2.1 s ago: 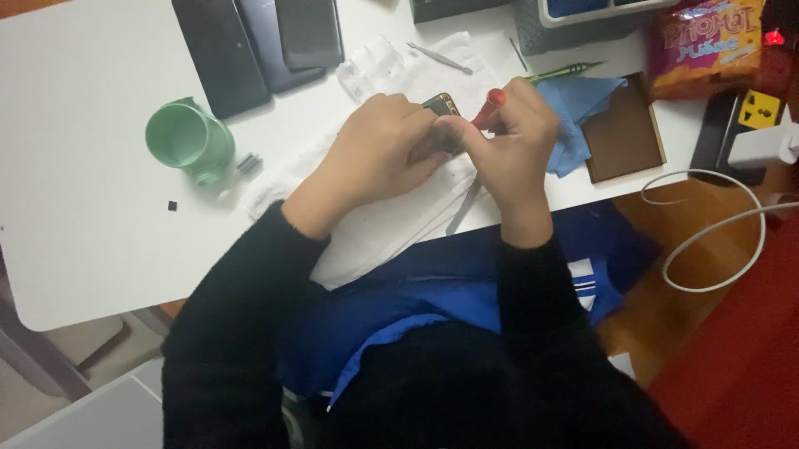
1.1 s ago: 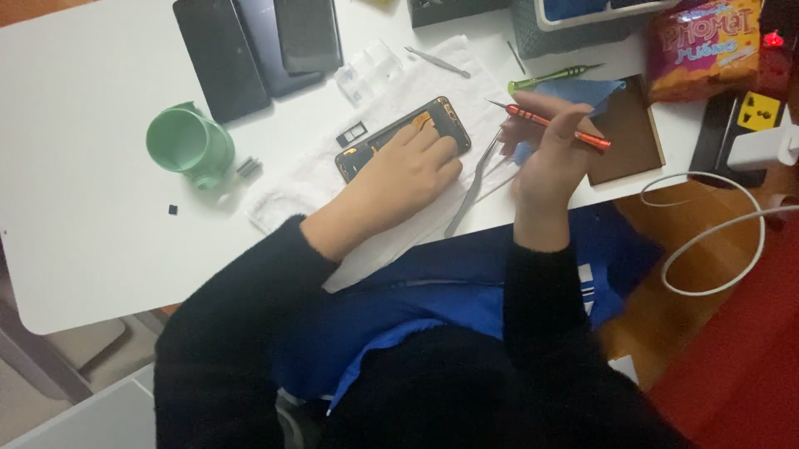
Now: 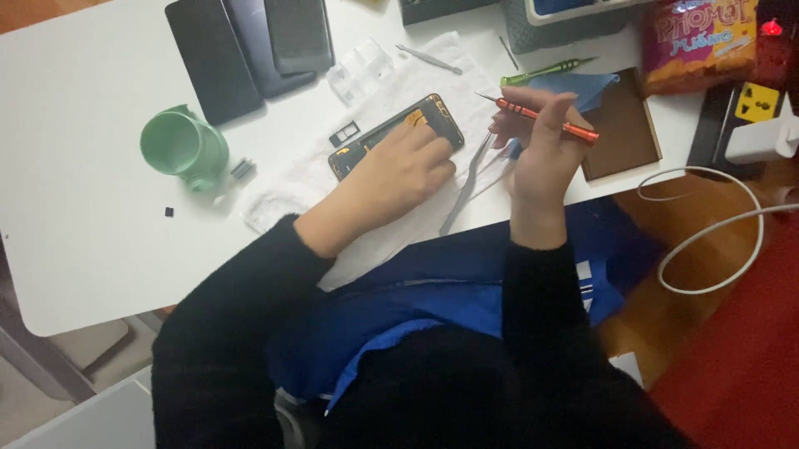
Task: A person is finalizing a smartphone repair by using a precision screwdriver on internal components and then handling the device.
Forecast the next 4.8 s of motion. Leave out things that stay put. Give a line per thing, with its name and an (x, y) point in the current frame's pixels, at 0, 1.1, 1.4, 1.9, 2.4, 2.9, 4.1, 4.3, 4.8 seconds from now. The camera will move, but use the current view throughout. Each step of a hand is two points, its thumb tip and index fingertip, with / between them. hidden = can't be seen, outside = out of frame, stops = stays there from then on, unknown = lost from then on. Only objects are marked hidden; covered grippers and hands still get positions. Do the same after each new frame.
red precision screwdriver: (541, 117) (521, 146) (522, 144) (520, 146) (514, 143) (509, 146) (498, 56) (490, 59) (483, 63)
left hand: (444, 168)/(438, 174) (442, 143)/(436, 147) (446, 145)/(439, 143) (445, 145)/(440, 144) (434, 139)/(429, 142) (430, 137)/(429, 142) (436, 166)/(395, 131) stops
right hand: (576, 102)/(506, 91) (535, 139)/(476, 147) (527, 136)/(479, 144) (533, 138)/(476, 158) (487, 128)/(466, 140) (478, 130)/(452, 146) (471, 38)/(461, 77) (458, 44)/(454, 82) (448, 55)/(451, 100)

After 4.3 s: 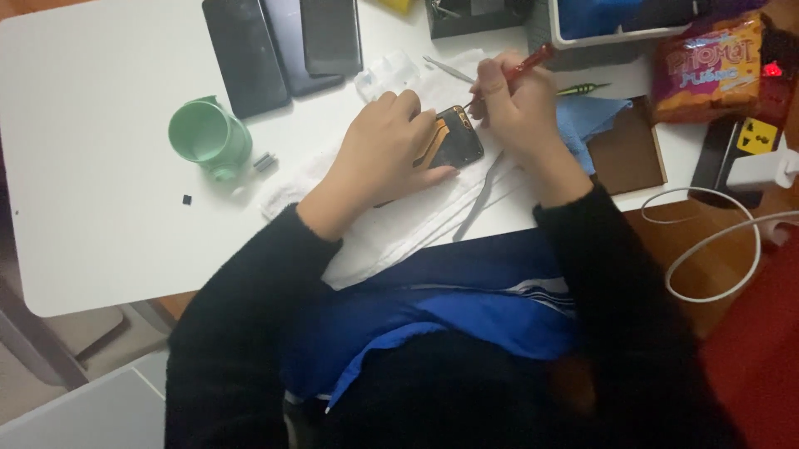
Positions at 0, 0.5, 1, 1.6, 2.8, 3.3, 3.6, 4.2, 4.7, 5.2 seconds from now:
red precision screwdriver: (513, 75) (506, 79) (503, 81) (502, 81) (500, 83) (499, 85) (501, 86) (506, 85) (505, 88) (501, 90)
right hand: (486, 59)/(476, 94) (475, 68)/(471, 111) (468, 79)/(470, 109) (469, 80)/(472, 111) (469, 80)/(472, 111) (466, 83)/(473, 112) (467, 82)/(473, 111) (474, 81)/(479, 117) (468, 87)/(479, 121) (466, 90)/(479, 123)

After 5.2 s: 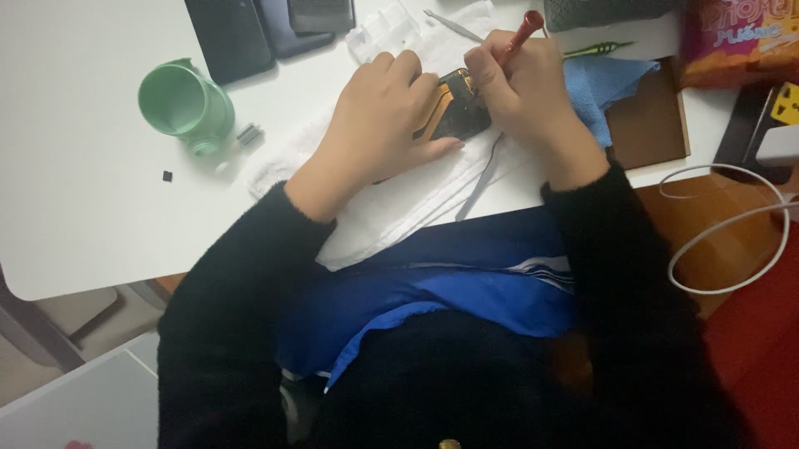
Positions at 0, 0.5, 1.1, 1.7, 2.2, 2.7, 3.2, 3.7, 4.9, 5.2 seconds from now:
red precision screwdriver: (511, 49) (508, 50) (498, 55) (492, 72) (484, 59) (489, 57) (487, 66) (481, 70) (468, 28) (452, 36)
left hand: (456, 146)/(419, 99) (458, 145)/(419, 102) (498, 64)/(503, 51) (489, 87)/(483, 91) (475, 88)/(477, 78) (474, 92)/(472, 81) (480, 93)/(478, 81) (477, 97)/(478, 81) (390, 18)/(392, 21) (391, 19)/(390, 23)
right hand: (471, 49)/(485, 88) (470, 52)/(480, 90) (454, 88)/(488, 100) (465, 66)/(501, 67) (457, 64)/(471, 47) (461, 70)/(482, 46) (457, 75)/(478, 50) (455, 81)/(475, 65) outside/(431, 22) (426, 17)/(419, 36)

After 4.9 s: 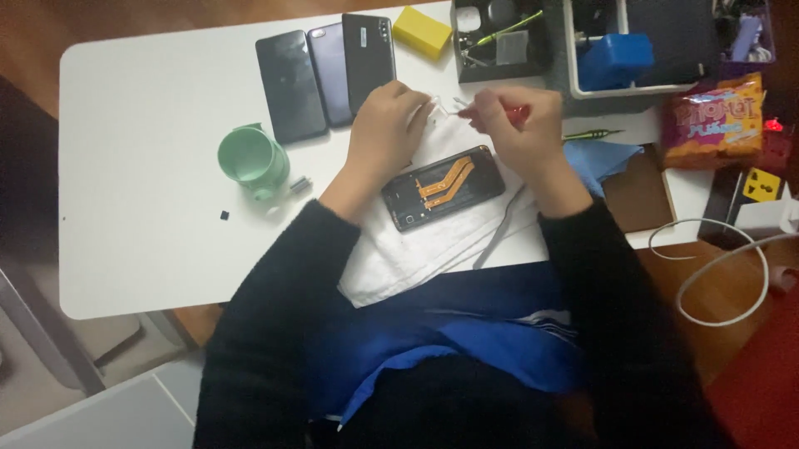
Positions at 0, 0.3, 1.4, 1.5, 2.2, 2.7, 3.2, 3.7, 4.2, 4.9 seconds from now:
red precision screwdriver: (494, 115) (480, 120) (488, 115) (487, 115) (494, 110) (493, 110) (509, 117) (511, 127) stops
left hand: (429, 103)/(429, 105) (430, 104)/(429, 106) (431, 109)/(433, 106) (430, 108)/(433, 107) (435, 117)/(435, 116) (437, 120)/(432, 125) (438, 122)/(438, 110) (463, 133)/(455, 132) stops
right hand: (477, 94)/(464, 108) (461, 105)/(453, 117) (472, 102)/(465, 116) (470, 101)/(463, 116) (476, 95)/(469, 109) (476, 93)/(471, 109) (500, 96)/(487, 105) (514, 111)/(490, 122) stops

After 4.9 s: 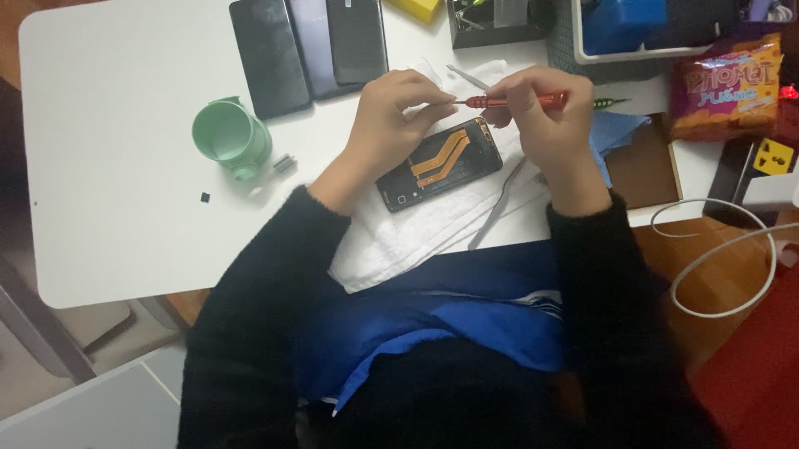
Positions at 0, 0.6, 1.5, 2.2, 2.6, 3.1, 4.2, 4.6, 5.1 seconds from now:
red precision screwdriver: (512, 101) (505, 92) (539, 110) (534, 113) (524, 125) (518, 109) (534, 122) (529, 118) (523, 117)
left hand: (455, 106)/(453, 103) (465, 116)/(456, 115) (469, 191)/(457, 131) (471, 192)/(459, 131) (520, 128)/(514, 124) (522, 132)/(529, 109) (528, 148)/(530, 125) (513, 135)/(515, 135) (517, 139)/(525, 130)
right hand: (514, 85)/(488, 94) (481, 97)/(476, 94) (519, 105)/(514, 124) (512, 109)/(513, 124) (500, 124)/(532, 146) (517, 113)/(513, 84) (516, 122)/(523, 106) (522, 122)/(519, 93) (517, 121)/(518, 104)

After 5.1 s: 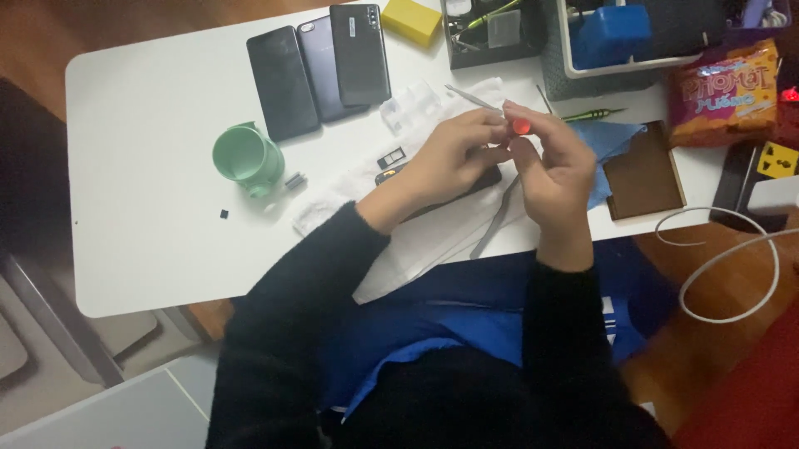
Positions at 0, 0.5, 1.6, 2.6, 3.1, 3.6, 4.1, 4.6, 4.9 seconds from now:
red precision screwdriver: (516, 131) (515, 132) (528, 141) (469, 80) (488, 68) (498, 66) stops
left hand: (512, 151)/(520, 143) (516, 148)/(522, 142) (483, 139)/(486, 114) (426, 94)/(425, 96) (425, 105)/(435, 72) (441, 97)/(436, 104) (429, 78)/(432, 89) stops
right hand: (508, 136)/(508, 119) (509, 134)/(506, 117) (497, 131)/(515, 148) (453, 63)/(457, 85) (487, 45)/(478, 70) (502, 39)/(481, 70) (505, 54)/(479, 65) stops

